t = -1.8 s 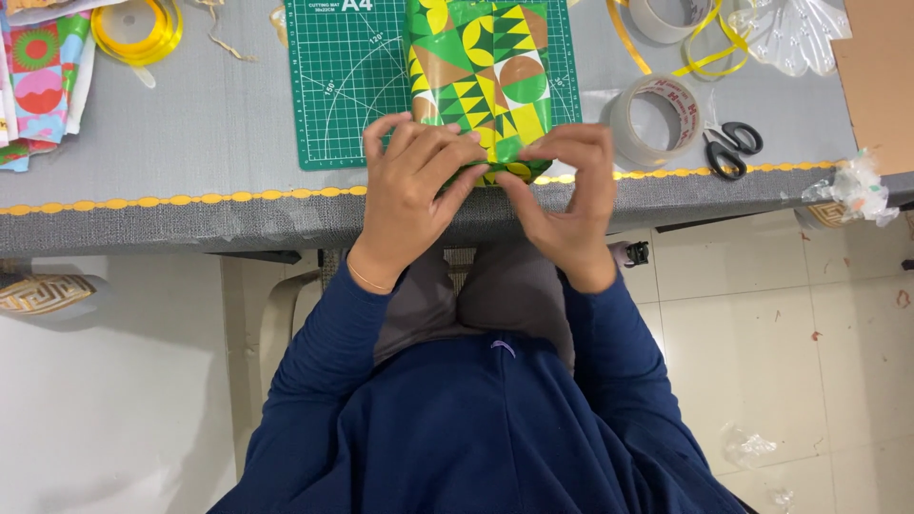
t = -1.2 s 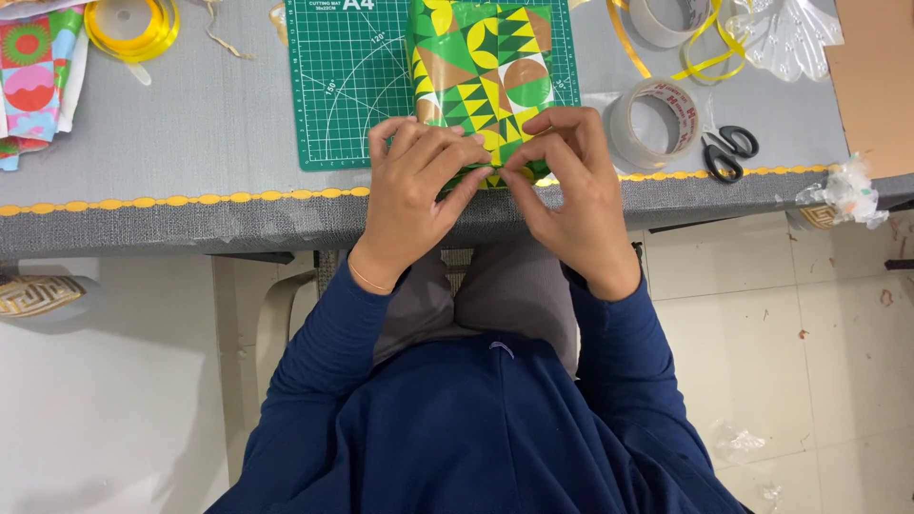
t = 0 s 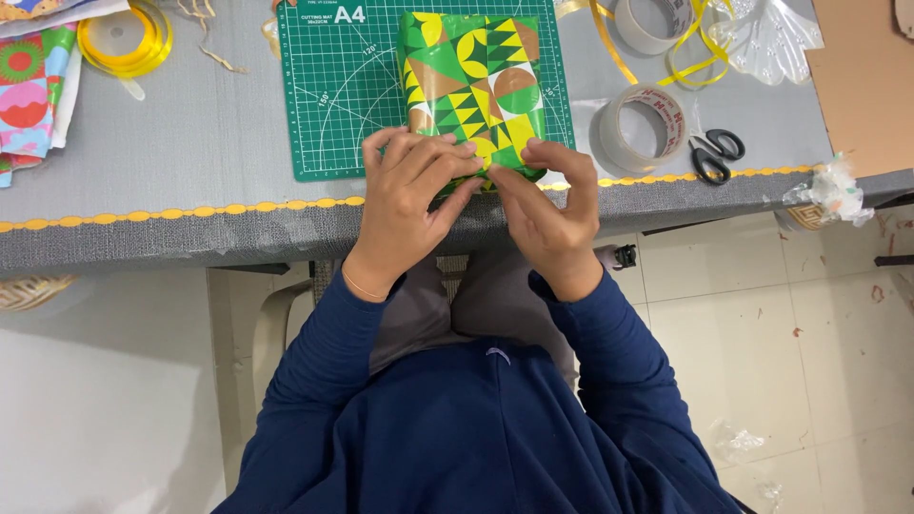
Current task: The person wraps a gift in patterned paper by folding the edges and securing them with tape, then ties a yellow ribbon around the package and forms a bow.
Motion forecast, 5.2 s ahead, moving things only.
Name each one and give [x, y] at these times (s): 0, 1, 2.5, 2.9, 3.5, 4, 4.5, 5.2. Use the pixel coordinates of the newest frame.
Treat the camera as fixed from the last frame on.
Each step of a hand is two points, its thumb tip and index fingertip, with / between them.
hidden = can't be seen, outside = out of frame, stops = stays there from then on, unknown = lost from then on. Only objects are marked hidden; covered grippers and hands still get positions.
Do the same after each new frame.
gift box in green and yellow patterned paper: [473, 97] [497, 81] [454, 65] stops
length of yellow ribbon: [700, 43] [700, 43] [700, 43] outside outside outside outside outside
left hand: [483, 175]/[482, 165] [425, 174]/[376, 46] outside outside outside outside outside unknown
right hand: [500, 165]/[494, 171] [486, 172]/[536, 114] outside outside unknown

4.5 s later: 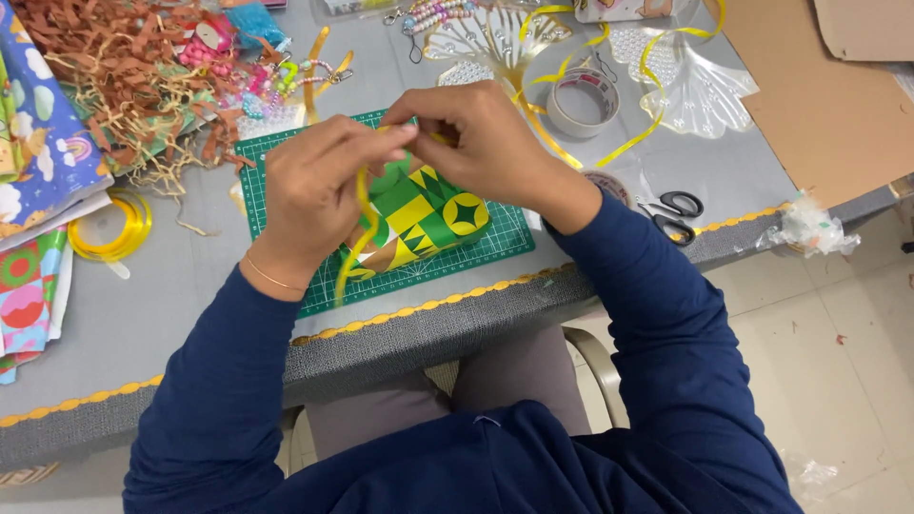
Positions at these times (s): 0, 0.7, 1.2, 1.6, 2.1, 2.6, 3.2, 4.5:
length of yellow ribbon: [400, 138] outside [434, 31] [326, 249] [281, 256] [312, 228] [305, 217] [351, 229]
right hand: [409, 128]/[389, 140] outside/[679, 7] [637, 15]/[650, 24] [416, 123]/[402, 112] [380, 198]/[384, 201] [385, 189]/[387, 186] [382, 194]/[385, 193] [462, 170]/[462, 191]

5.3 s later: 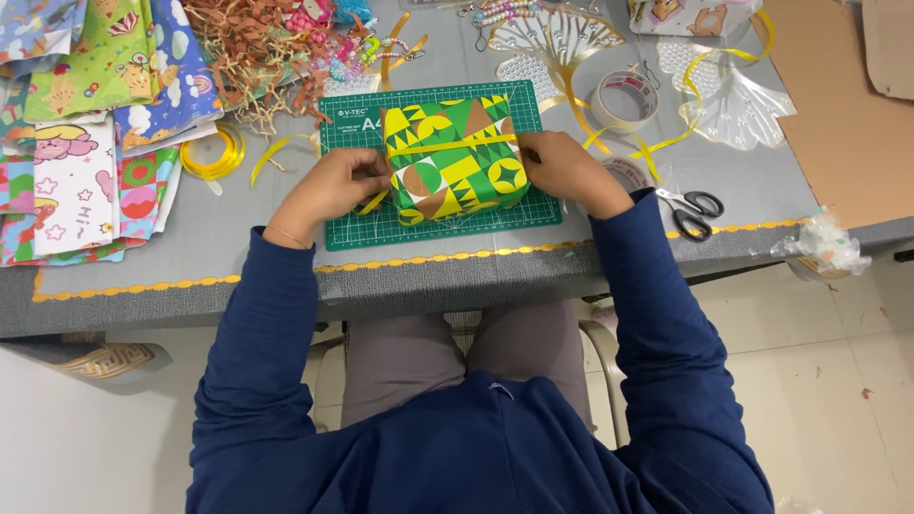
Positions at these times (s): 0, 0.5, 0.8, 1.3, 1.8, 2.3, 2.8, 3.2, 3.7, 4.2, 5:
gift box in green and yellow patterned paper: [454, 157] [472, 88] [495, 73] [473, 112] [481, 133] [441, 104] [441, 115] [427, 119] [428, 115] [419, 125] [462, 135]
length of yellow ribbon: [451, 144] [466, 61] [481, 190] [469, 98] [476, 100] [458, 165] [447, 168] [433, 166] [438, 157] [428, 153] [476, 142]
left hand: [389, 180]/[388, 180] [377, 129]/[381, 133] [412, 137]/[418, 136] [440, 159]/[437, 154] [440, 176]/[444, 167] [448, 169]/[451, 177] [435, 174]/[442, 185] [432, 172]/[433, 197] [430, 164]/[438, 187] [422, 157]/[434, 172] [415, 168]/[409, 166]
right hand: [514, 155]/[506, 147] [561, 85]/[532, 82] [560, 110]/[535, 100] [516, 147]/[496, 134] [488, 158]/[473, 159] [468, 160]/[457, 170] [479, 161]/[486, 165] [442, 134]/[455, 134] [448, 125]/[458, 133] [437, 126]/[452, 129] [532, 80]/[509, 79]

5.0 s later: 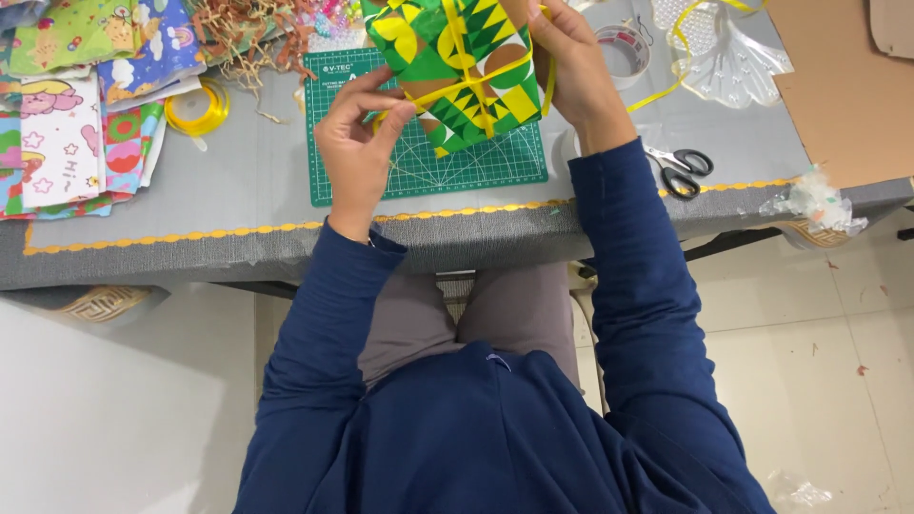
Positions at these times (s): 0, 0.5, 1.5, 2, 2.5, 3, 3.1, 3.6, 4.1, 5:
gift box in green and yellow patterned paper: [457, 69] [480, 28] [469, 127] [481, 123] stops
length of yellow ribbon: [471, 80] [501, 19] [456, 102] [471, 114] [478, 101] stops
left hand: [409, 104]/[404, 103] [421, 79]/[416, 85] [438, 97]/[421, 129] [457, 124]/[457, 122] [473, 93]/[468, 65] [474, 94]/[467, 75] [474, 96]/[471, 83] [482, 108]/[487, 93] [472, 99]/[471, 98] [472, 96]/[471, 90]
right hand: [529, 13]/[506, 14] outside [509, 110]/[472, 92] [478, 120]/[481, 118] [478, 119]/[485, 105] [478, 121]/[488, 83] [479, 115]/[486, 87] [483, 105]/[490, 99] [488, 89]/[488, 91] [478, 104]/[473, 101]

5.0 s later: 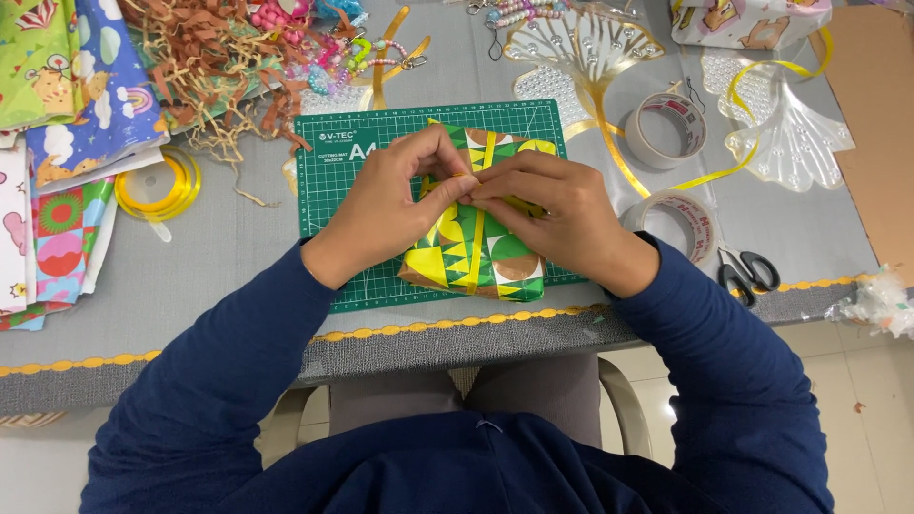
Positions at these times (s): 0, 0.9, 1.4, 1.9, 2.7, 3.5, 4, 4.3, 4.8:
left hand: [471, 184]/[469, 178] [475, 182]/[461, 181] [467, 188]/[461, 181] [459, 199]/[449, 213] [464, 196]/[463, 190] [478, 205]/[457, 183] [477, 199]/[472, 172] [467, 193]/[464, 151] [469, 196]/[462, 161]
right hand: [477, 194]/[472, 192] [494, 178]/[494, 182] [482, 184]/[484, 185] [483, 185]/[487, 178] [482, 194]/[486, 178] [468, 194]/[466, 188] [479, 192]/[482, 180] [484, 190]/[481, 185] [482, 204]/[481, 194]

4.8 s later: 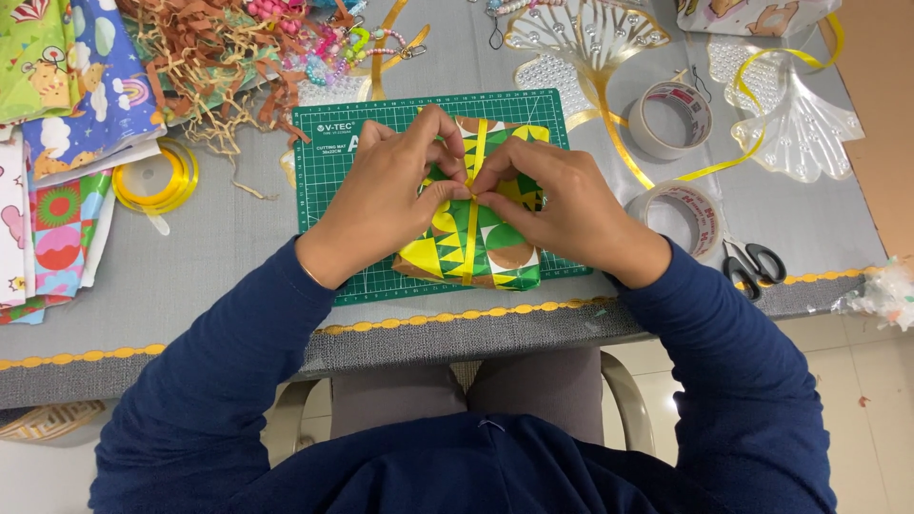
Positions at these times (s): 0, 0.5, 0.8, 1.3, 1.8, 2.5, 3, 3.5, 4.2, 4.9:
left hand: [469, 187]/[462, 152] [473, 197]/[470, 151] [472, 199]/[474, 147] [456, 187]/[465, 176] [458, 187]/[465, 160] [456, 188]/[459, 137] [434, 174]/[451, 133] [455, 175]/[467, 169] [462, 172]/[470, 173] [466, 175]/[469, 170]
right hand: [483, 196]/[482, 185] [475, 188]/[470, 184] [474, 188]/[472, 185] [477, 188]/[475, 190] [475, 196]/[466, 192] [479, 188]/[469, 181] [476, 181]/[467, 184] [479, 166]/[477, 163] [486, 166]/[478, 164] [478, 173]/[473, 175]

